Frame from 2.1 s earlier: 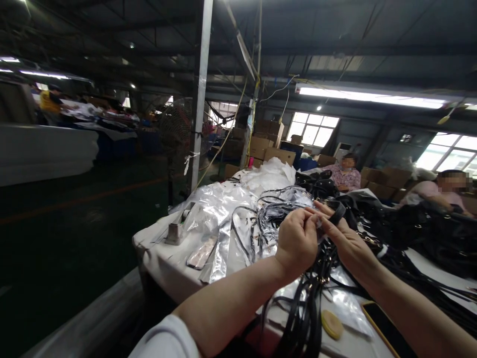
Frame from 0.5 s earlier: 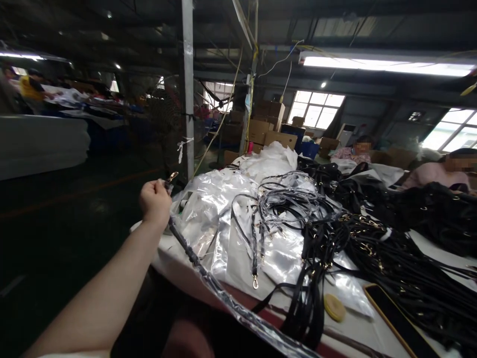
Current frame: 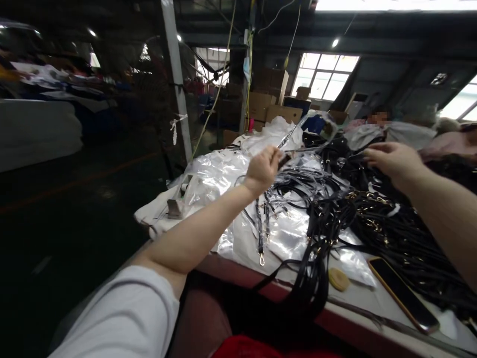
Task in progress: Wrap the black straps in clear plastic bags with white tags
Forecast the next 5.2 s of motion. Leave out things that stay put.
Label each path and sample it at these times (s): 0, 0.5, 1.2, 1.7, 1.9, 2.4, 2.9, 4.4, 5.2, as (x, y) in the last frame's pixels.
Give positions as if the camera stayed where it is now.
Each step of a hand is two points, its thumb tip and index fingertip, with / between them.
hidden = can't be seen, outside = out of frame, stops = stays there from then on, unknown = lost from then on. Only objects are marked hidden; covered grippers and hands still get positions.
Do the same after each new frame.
clear plastic sleeve: hidden (285, 239) (261, 297) (295, 289) (270, 290) (292, 301) (276, 314) (286, 313) (292, 324)
left hand: (275, 155)/(276, 158) (268, 266)/(274, 264) (280, 245)/(283, 260) (269, 330)/(274, 323) (273, 269)/(275, 270) (269, 347)/(272, 353) (283, 269)/(284, 280) (298, 310)/(297, 317) (301, 327)/(295, 339)
right hand: (363, 151)/(360, 154) (290, 236)/(288, 232) (254, 350)/(244, 350) (310, 237)/(307, 236) (274, 293)/(270, 296) (310, 257)/(306, 248) (300, 307)/(301, 282) (292, 296)/(295, 307) (304, 295)/(303, 299)

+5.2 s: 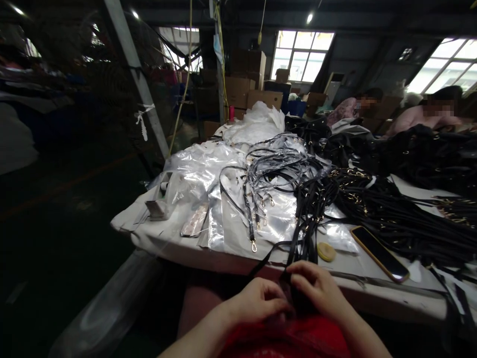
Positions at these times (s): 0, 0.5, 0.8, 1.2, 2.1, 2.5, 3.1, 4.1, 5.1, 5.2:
clear plastic sleeve: (285, 301) (288, 300) (300, 274) (295, 283) (283, 274) (265, 274) (266, 274) (273, 264) (274, 281) (274, 281)
black strap with gold clasps: (292, 261) (310, 249) (306, 236) (326, 222) (297, 229) (315, 227) hidden (319, 230) (312, 228) (313, 229)
left hand: (293, 303)/(289, 314) (291, 292)/(293, 307) (305, 264)/(309, 275) (300, 269)/(307, 280) (280, 266)/(286, 276) (263, 268)/(264, 274) (268, 276)/(268, 281) (270, 268)/(272, 274) (283, 258)/(289, 270) (285, 259)/(290, 269)
right hand: (294, 273)/(294, 276) (310, 232)/(312, 234) (307, 211)/(305, 216) (311, 213)/(303, 216) (279, 225)/(279, 234) (334, 203)/(324, 214) unknown

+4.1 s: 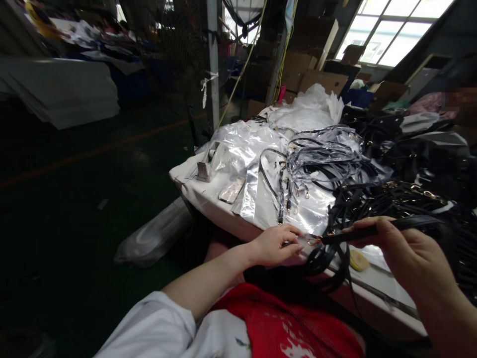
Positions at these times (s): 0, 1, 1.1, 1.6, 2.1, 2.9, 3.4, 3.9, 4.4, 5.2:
clear plastic sleeve: (306, 247) (306, 260) (307, 260) (314, 242) (311, 245) (294, 233) (294, 228) (299, 227) (292, 237) (297, 239)
black strap with gold clasps: (376, 230) (368, 225) (369, 225) (361, 226) (337, 225) (335, 212) (320, 211) (309, 224) (301, 231) (320, 231)
left hand: (303, 249)/(301, 254) (321, 244)/(323, 256) (325, 244)/(325, 256) (325, 230)/(331, 235) (317, 225)/(316, 242) (304, 215)/(299, 231) (299, 209)/(302, 222) (300, 214)/(301, 228) (294, 222)/(296, 233) (301, 224)/(301, 239)
right hand: (373, 220)/(352, 228) (370, 216)/(347, 214) (371, 216)/(348, 214) (360, 220)/(338, 215) unknown

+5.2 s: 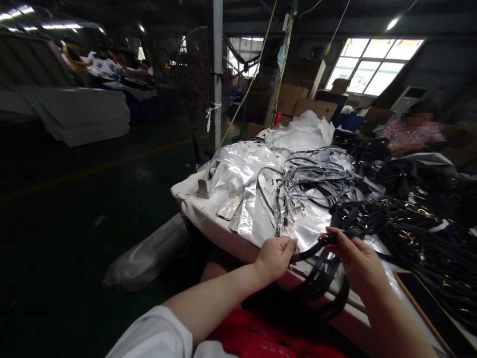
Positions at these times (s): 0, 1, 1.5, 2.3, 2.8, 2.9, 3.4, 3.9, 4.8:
clear plastic sleeve: (292, 257) (316, 247) (313, 249) (315, 253) (314, 255) (315, 255) (315, 250) (316, 252) (348, 226)
black strap with gold clasps: (315, 249) (336, 234) (336, 237) (340, 239) (341, 242) (343, 241) (341, 237) (335, 241) (366, 213)
left hand: (296, 241)/(296, 257) (342, 260)/(332, 242) (339, 260)/(331, 251) (332, 249)/(327, 256) (327, 250)/(318, 255) (328, 249)/(319, 253) (330, 247)/(317, 254) (331, 249)/(317, 255) (358, 213)/(364, 236)
right hand: (337, 235)/(329, 231) (352, 220)/(343, 216) (344, 231)/(335, 227) (353, 224)/(336, 224) (359, 221)/(348, 220) (364, 220)/(353, 218) (367, 220)/(367, 215) (348, 228)/(337, 222) (379, 194)/(365, 191)

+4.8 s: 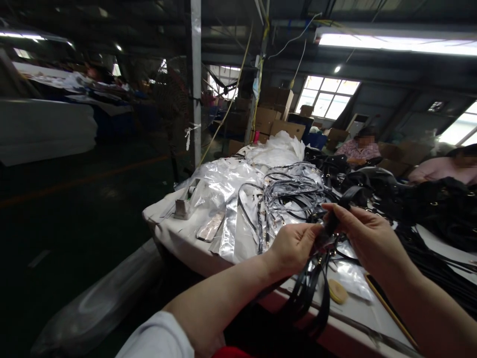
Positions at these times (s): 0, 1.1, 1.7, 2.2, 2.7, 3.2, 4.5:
clear plastic sleeve: (317, 239) (340, 211) (321, 235) (316, 268) (315, 192) (315, 167) hidden
black strap with gold clasps: (329, 225) (364, 197) (332, 223) (316, 268) (315, 192) (315, 167) hidden
left hand: (322, 226)/(331, 246) (345, 187)/(351, 212) (373, 141)/(370, 173) (261, 106)/(289, 129) unknown
right hand: (336, 208)/(327, 205) (381, 141)/(370, 144) (401, 136)/(381, 144) outside unknown

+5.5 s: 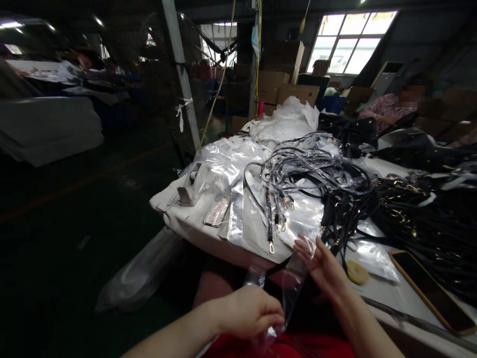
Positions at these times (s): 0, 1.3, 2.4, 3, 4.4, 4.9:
left hand: (278, 319)/(278, 328) (296, 275)/(291, 275) (298, 304)/(288, 302) (303, 312)/(292, 312) unknown
right hand: (314, 237)/(301, 238) (290, 289)/(284, 286) (292, 286)/(292, 293) (295, 300)/(292, 292) (343, 273)/(332, 275) (325, 236)/(318, 262)

